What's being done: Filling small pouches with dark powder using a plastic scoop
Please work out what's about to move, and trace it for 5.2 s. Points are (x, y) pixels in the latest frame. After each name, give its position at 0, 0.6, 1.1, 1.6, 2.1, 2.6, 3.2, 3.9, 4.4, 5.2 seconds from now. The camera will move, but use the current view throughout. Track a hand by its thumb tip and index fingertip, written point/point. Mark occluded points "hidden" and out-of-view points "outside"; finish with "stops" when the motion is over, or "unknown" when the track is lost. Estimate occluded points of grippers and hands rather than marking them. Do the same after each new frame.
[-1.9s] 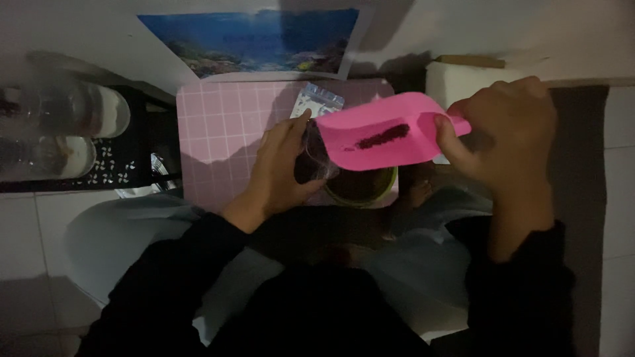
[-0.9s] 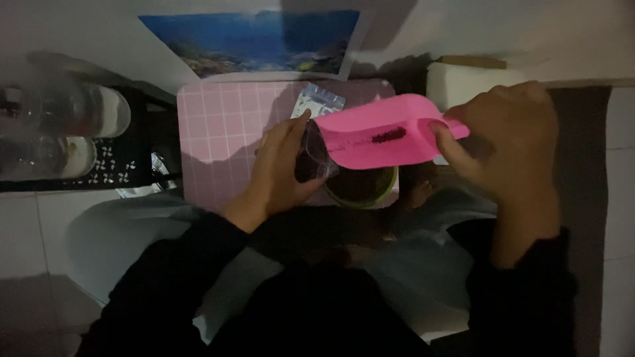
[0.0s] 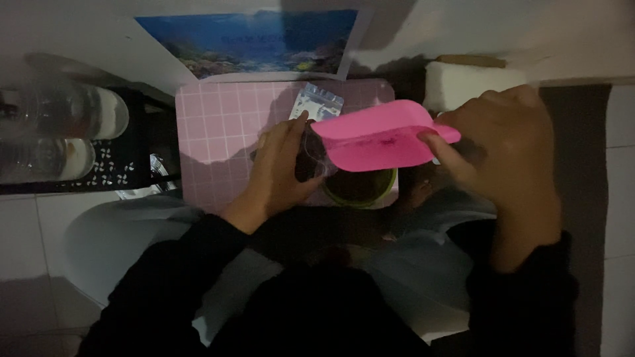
pink plastic scoop: (377, 136) (382, 135) (396, 158) (380, 164) (382, 166) (400, 168) (406, 164) (411, 151) (399, 132) (383, 133)
left hand: (322, 177)/(307, 114) (323, 174)/(308, 112) (321, 178)/(307, 123) (321, 188)/(311, 126) (323, 185)/(310, 122) (322, 176)/(308, 114) (320, 183)/(310, 116) (328, 171)/(314, 119) (322, 180)/(312, 115) (327, 175)/(308, 109)
right hand: (426, 130)/(440, 124) (434, 126)/(445, 122) (426, 149)/(444, 139) (403, 158)/(419, 160) (411, 159)/(422, 162) (439, 166)/(444, 171) (445, 159)/(450, 168) (457, 146)/(465, 153) (450, 118)/(462, 125) (437, 109)/(451, 117)

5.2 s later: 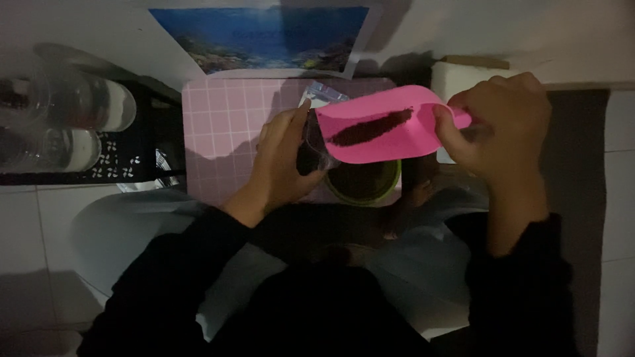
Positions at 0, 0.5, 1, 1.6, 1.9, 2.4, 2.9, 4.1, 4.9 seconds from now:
pink plastic scoop: (385, 125) (384, 124) (383, 123) (382, 126) (380, 124) (377, 125) (376, 125) (377, 129) (406, 149)
left hand: (329, 167)/(312, 99) (327, 164)/(310, 100) (328, 167)/(310, 100) (323, 171)/(310, 100) (326, 164)/(310, 100) (324, 165)/(309, 100) (325, 166)/(309, 101) (324, 164)/(310, 102) (324, 169)/(310, 112)
right hand: (438, 101)/(451, 108) (437, 103)/(450, 112) (437, 102)/(451, 115) (435, 104)/(450, 117) (434, 104)/(446, 118) (428, 113)/(447, 116) (414, 127)/(437, 119) (414, 135)/(437, 123) (445, 146)/(456, 138)

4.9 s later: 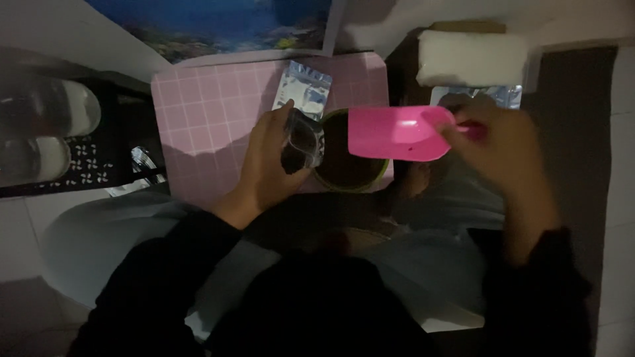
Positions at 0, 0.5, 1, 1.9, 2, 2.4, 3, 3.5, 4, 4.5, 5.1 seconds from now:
pink plastic scoop: (401, 133) (375, 147) (376, 149) (408, 142) (410, 139) (416, 125) (394, 118) (376, 114) (373, 110) stops
left hand: (314, 160)/(293, 100) (318, 172)/(302, 114) (320, 170)/(300, 113) (316, 163)/(297, 102) (315, 162)/(298, 103) (313, 165)/(300, 104) (319, 162)/(300, 99) (316, 163)/(293, 95) stops
right hand: (443, 128)/(455, 117) (400, 142)/(414, 141) (407, 142)/(416, 144) (454, 138)/(459, 141) (457, 135)/(462, 137) (472, 122)/(477, 119) (452, 100)/(466, 106) (432, 90)/(446, 98) stops

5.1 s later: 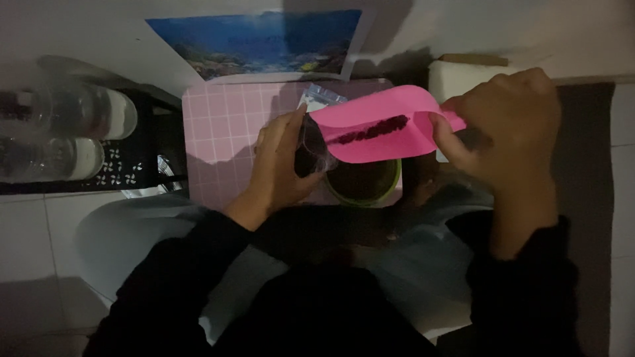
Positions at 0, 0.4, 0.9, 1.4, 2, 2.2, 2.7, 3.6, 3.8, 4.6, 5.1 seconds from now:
pink plastic scoop: (378, 124) (376, 125) (375, 125) (376, 132) (411, 128) (396, 152) (379, 159) (404, 168) (409, 163) (416, 149) (396, 134)
small open clear-front pouch: (313, 150) (313, 150) (313, 150) (314, 152) (313, 150) (315, 157) (318, 163) (314, 157) (313, 157) (317, 162) (318, 160)
left hand: (324, 168)/(306, 104) (327, 167)/(309, 105) (326, 167)/(308, 105) (325, 168)/(307, 106) (320, 167)/(304, 109) (321, 173)/(309, 116) (328, 182)/(317, 122) (325, 177)/(308, 119) (323, 175)/(307, 116) (324, 176)/(313, 122) (334, 178)/(314, 118)
right hand: (437, 104)/(448, 111) (429, 107)/(443, 115) (430, 111)/(443, 114) (428, 122)/(445, 120) (457, 121)/(469, 120) (436, 152)/(444, 135) (405, 152)/(419, 156) (448, 159)/(451, 168) (454, 155)/(460, 166) (468, 140)/(476, 143) (452, 115)/(461, 120)

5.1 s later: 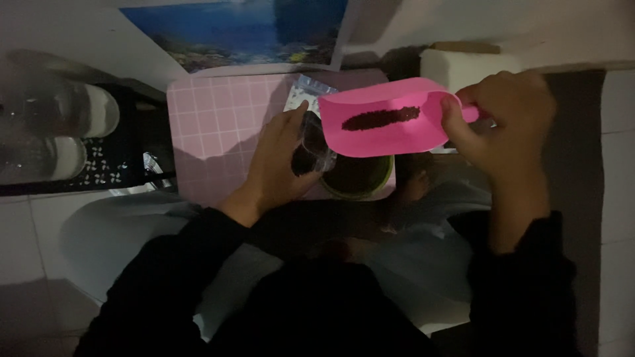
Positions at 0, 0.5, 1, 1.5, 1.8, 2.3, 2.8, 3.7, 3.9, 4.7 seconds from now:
pink plastic scoop: (390, 118) (374, 111) (374, 112) (372, 118) (371, 121) (391, 112) (397, 138) (370, 156) (371, 156) (397, 155)
left hand: (328, 165)/(306, 104) (321, 161)/(298, 98) (321, 160)/(295, 100) (321, 161)/(297, 99) (322, 159)/(297, 98) (318, 159)/(295, 101) (317, 166)/(300, 109) (320, 178)/(310, 121) (320, 178)/(308, 118) (316, 171)/(303, 113)
right hand: (447, 98)/(456, 102) (429, 87)/(443, 92) (430, 90)/(442, 96) (433, 95)/(444, 103) (427, 96)/(444, 101) (449, 96)/(460, 89) (434, 136)/(446, 123) (387, 153)/(403, 145) (393, 146)/(402, 143) (440, 147)/(445, 145)

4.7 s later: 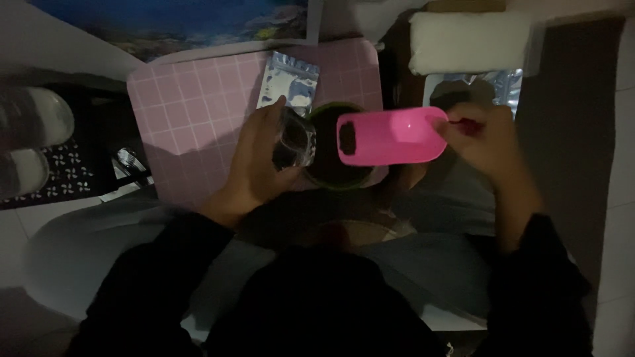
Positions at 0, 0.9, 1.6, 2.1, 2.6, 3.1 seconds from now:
pink plastic scoop: (392, 137) (406, 117) (376, 108) (364, 113) stops
right hand: (438, 126)/(444, 124) (459, 108)/(467, 117) (438, 84)/(448, 88) (422, 83)/(438, 87) (424, 84)/(438, 93) (426, 91)/(437, 97)

